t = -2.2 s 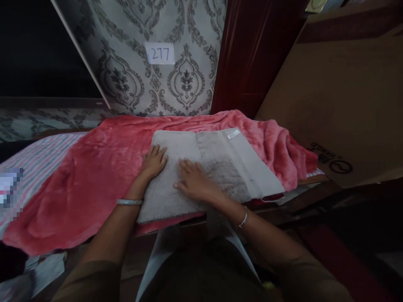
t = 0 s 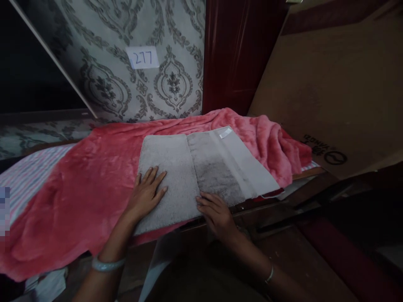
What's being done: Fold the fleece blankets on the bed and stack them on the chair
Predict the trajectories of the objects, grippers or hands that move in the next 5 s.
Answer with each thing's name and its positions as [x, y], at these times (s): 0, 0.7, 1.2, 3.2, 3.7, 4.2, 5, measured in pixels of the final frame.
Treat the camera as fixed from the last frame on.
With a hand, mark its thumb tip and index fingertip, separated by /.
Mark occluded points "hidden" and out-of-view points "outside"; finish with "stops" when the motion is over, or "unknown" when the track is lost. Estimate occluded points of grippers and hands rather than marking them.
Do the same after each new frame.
grey fleece blanket: [198, 174] [198, 174] [194, 177] [166, 182] stops
left hand: [166, 187]/[165, 173] [167, 189]/[165, 172] [191, 202]/[193, 183] unknown
right hand: [203, 210]/[193, 210] [281, 193]/[283, 187] [275, 189]/[277, 187] [186, 211]/[170, 207] [172, 215]/[160, 207] [195, 212]/[180, 202] [199, 214]/[185, 210]

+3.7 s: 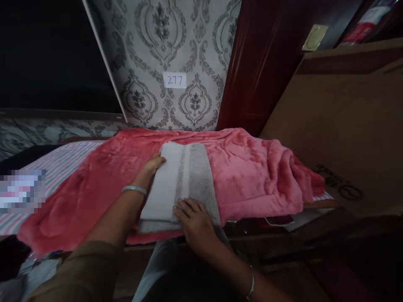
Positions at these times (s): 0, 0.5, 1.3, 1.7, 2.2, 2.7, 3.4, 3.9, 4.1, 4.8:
right hand: [181, 218]/[171, 208] [202, 219]/[190, 207] [206, 222]/[194, 215] [187, 206]/[187, 184] [180, 214]/[178, 191] [180, 215]/[178, 192] [182, 160]/[186, 151] [196, 152]/[200, 144] [184, 155]/[185, 147] [180, 170]/[184, 158]

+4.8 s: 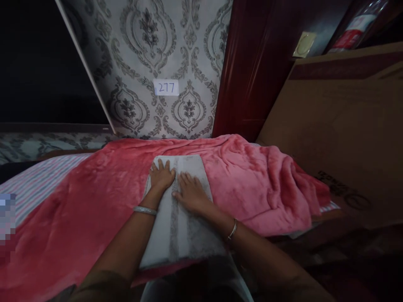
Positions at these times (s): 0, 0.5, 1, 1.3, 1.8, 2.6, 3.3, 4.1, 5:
left hand: [173, 169]/[167, 161] [172, 169]/[168, 164] [173, 212]/[172, 195] [173, 215]/[172, 197] [173, 216]/[172, 197] [172, 217]/[172, 198] [170, 219]/[172, 199] [170, 220]/[172, 199] [168, 280]/[186, 254]
right hand: [175, 187]/[180, 172] [193, 192]/[199, 178] [176, 234]/[182, 205] [192, 233]/[198, 206] [188, 217]/[191, 194] [186, 187]/[189, 172] [190, 166]/[195, 157] [171, 170]/[175, 159] [167, 172]/[173, 162]

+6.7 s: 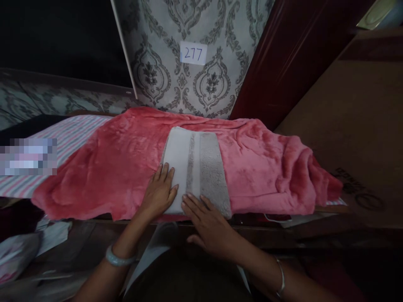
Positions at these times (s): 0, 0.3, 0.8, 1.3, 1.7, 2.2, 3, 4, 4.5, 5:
right hand: [184, 239]/[179, 206] [196, 198]/[193, 173] [196, 207]/[194, 185] [206, 188]/[202, 169] [184, 160]/[182, 149] [185, 142]/[187, 135] [173, 139]/[176, 132] [203, 206]/[198, 186] [231, 194]/[226, 178] [223, 210]/[216, 184]

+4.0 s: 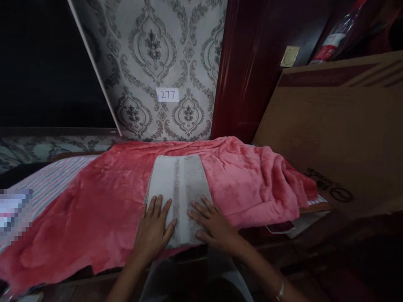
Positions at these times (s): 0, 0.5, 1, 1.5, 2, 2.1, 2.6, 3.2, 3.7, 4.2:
grey fleece blanket: [178, 198] [178, 198] [178, 198] [177, 200] [177, 197] [178, 198] [177, 200] [182, 204] [181, 202] [182, 212]
left hand: [172, 219]/[170, 201] [138, 222]/[147, 207] [133, 238]/[148, 213] [148, 238]/[154, 217] [148, 231]/[152, 216] [148, 230]/[152, 216] [152, 226]/[155, 215] [136, 247]/[157, 224] [151, 247]/[158, 222] [147, 242]/[160, 224]
right hand: [194, 235]/[187, 213] [222, 215]/[215, 199] [217, 235]/[206, 207] [209, 231]/[203, 212] [210, 221]/[207, 204] [214, 220]/[214, 202] [221, 223]/[210, 221] [232, 233]/[224, 227] [223, 236]/[217, 208] [218, 227]/[210, 208]

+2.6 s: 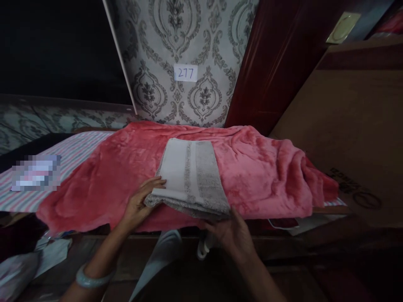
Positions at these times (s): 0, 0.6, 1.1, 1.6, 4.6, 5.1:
grey fleece blanket: [188, 178] [190, 184] [190, 182] [190, 192] hidden hidden
left hand: [162, 199]/[165, 189] [147, 215]/[166, 198] [161, 216]/[168, 196] [157, 212]/[169, 199] unknown
right hand: [228, 205]/[217, 203] [238, 216]/[230, 210] [227, 218]/[224, 192] [223, 210]/[217, 192] unknown

